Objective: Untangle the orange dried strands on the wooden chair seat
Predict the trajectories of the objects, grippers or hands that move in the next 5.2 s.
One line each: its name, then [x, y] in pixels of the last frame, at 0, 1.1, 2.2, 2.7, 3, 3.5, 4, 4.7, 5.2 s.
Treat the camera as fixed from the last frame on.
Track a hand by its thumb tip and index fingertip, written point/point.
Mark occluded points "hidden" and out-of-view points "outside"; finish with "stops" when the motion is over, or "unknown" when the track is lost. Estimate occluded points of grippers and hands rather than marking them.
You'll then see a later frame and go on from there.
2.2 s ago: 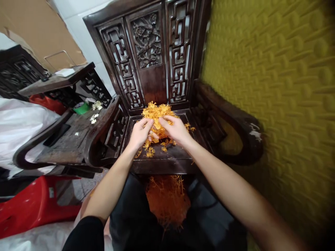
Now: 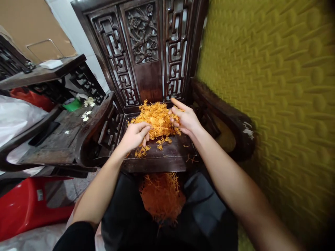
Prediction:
orange branching stem: [148, 134] [156, 133] [141, 138] [140, 138] [147, 134] [133, 159] [141, 137] [144, 145] [142, 135]
left hand: [151, 127]/[153, 131] [163, 123]/[159, 128] [146, 124]/[142, 131] [141, 123]/[138, 129] [148, 125]/[143, 130] [157, 155]/[160, 146] [129, 106]/[128, 95] [152, 127]/[148, 124] [137, 114]/[137, 120]
right hand: [172, 107]/[171, 102] [159, 116]/[161, 115] [172, 106]/[171, 111] [162, 120]/[160, 120] [152, 123]/[154, 125] [175, 106]/[175, 111] [152, 135]/[149, 124] [149, 130]/[152, 132] [162, 133]/[164, 132]

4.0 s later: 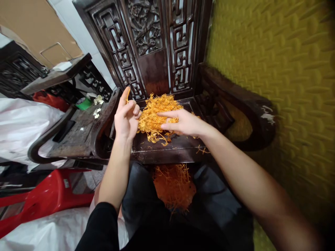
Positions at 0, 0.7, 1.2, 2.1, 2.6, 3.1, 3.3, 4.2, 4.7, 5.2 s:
orange branching stem: [148, 129] [153, 137] [150, 128] [164, 135] [150, 129] [142, 123] [139, 122] [136, 116] [134, 116] [138, 123]
left hand: [135, 99]/[133, 88] [158, 118]/[155, 116] [143, 106]/[144, 113] [158, 128]/[158, 119] [146, 118]/[145, 115] [152, 115]/[152, 120] [149, 112]/[149, 117] [141, 109]/[141, 114] [141, 107]/[141, 113] [148, 125]/[147, 128]
right hand: [159, 126]/[155, 116] [155, 121]/[159, 124] [169, 124]/[171, 123] [157, 111]/[157, 115] [168, 114]/[170, 118] [180, 93]/[177, 101] [179, 98]/[177, 97] [161, 115]/[167, 119] [153, 116]/[156, 122] [160, 119]/[164, 120]

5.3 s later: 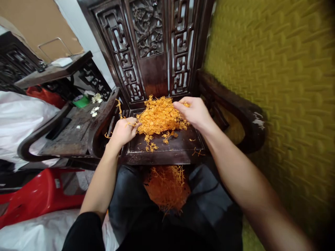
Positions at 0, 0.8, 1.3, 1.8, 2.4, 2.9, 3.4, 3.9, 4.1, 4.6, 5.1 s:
orange branching stem: [123, 120] [124, 117] [123, 131] [175, 190] [175, 190] [175, 190] [175, 190] [175, 190] [175, 190] hidden hidden
handful of orange florets: [186, 105] [191, 102] [172, 123] [177, 117] [100, 157] [99, 204] hidden hidden hidden hidden hidden
orange branching sprig with florets: hidden hidden hidden hidden hidden hidden hidden [164, 87] [178, 93] [168, 117] [154, 132]
left hand: [142, 126]/[140, 129] [143, 124]/[140, 127] [106, 105]/[112, 116] unknown
right hand: [166, 108]/[169, 115] [176, 99]/[177, 106] [169, 100]/[171, 113] [176, 96]/[173, 114] [99, 145]/[92, 162] [140, 133]/[139, 135] [148, 136]/[155, 135] [171, 96]/[170, 93] [195, 84]/[197, 79] [173, 105]/[171, 98] [159, 132]/[154, 122]

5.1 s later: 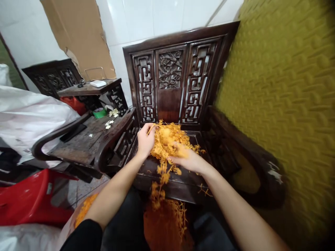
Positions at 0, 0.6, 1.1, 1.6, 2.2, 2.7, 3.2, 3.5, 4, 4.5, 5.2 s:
orange branching sprig with florets: [163, 157] [143, 129] [142, 125] [169, 155] [167, 164] [166, 167] [157, 163] [159, 162] [156, 163] [151, 159] [148, 149]
left hand: [155, 126]/[157, 128] [152, 129]/[151, 134] [134, 125]/[135, 136] [165, 140]/[162, 151] [170, 143]/[167, 143] [171, 144]/[166, 146] [163, 142]/[157, 143] [160, 138]/[155, 139] [161, 141]/[157, 142] [157, 136]/[152, 137] [150, 132]/[147, 135]
right hand: [168, 158]/[164, 146] [162, 155]/[164, 136] [183, 141]/[187, 129] [183, 132]/[172, 127] [174, 142]/[174, 131] [196, 125]/[200, 137] unknown

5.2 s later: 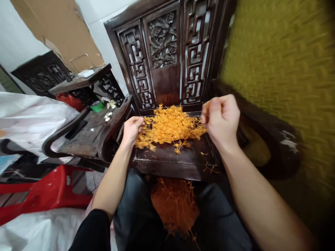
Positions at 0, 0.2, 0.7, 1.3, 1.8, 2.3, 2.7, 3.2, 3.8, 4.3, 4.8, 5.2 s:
orange branching sprig with florets: [147, 136] [157, 144] [159, 155] [161, 143] [167, 134] [156, 141] [165, 146] [164, 146] [160, 147] [155, 146] [149, 135] [152, 144]
left hand: [146, 119]/[144, 122] [153, 121]/[151, 125] [160, 128]/[156, 131] [154, 122]/[152, 122] [165, 125]/[165, 130] [161, 133]/[160, 122] [161, 122]/[159, 119] [161, 125]/[154, 122] [153, 122]/[150, 119] [149, 123]/[145, 119] [140, 120]/[135, 119] [145, 122]/[140, 119]
right hand: [200, 103]/[197, 109] [170, 120]/[168, 122] [189, 106]/[184, 114] [172, 122]/[169, 116] [168, 120]/[168, 127] [198, 110]/[193, 104] [182, 122]/[176, 119] [173, 120]/[179, 123] [170, 125]/[165, 122] [201, 107]/[201, 109] [207, 103]/[206, 112] [163, 128]/[164, 131]

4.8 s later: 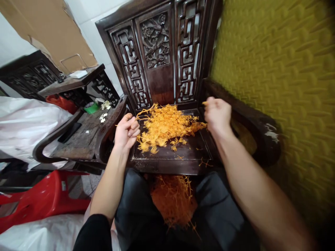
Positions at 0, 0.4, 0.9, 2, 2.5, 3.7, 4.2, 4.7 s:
orange branching sprig with florets: [148, 134] [151, 142] [143, 139] [149, 139] [155, 141] [134, 132] [138, 131] [149, 133]
left hand: [139, 120]/[134, 118] [143, 121]/[139, 119] [131, 119]/[127, 118] [143, 120]/[139, 117] [153, 121]/[149, 117] [123, 117]/[119, 118] [127, 117]/[123, 117] [137, 116]/[133, 116]
right hand: [202, 101]/[201, 109] [162, 127]/[163, 129] [182, 112]/[190, 117] [201, 106]/[194, 102] [160, 131]/[160, 132] [199, 103]/[201, 112] unknown

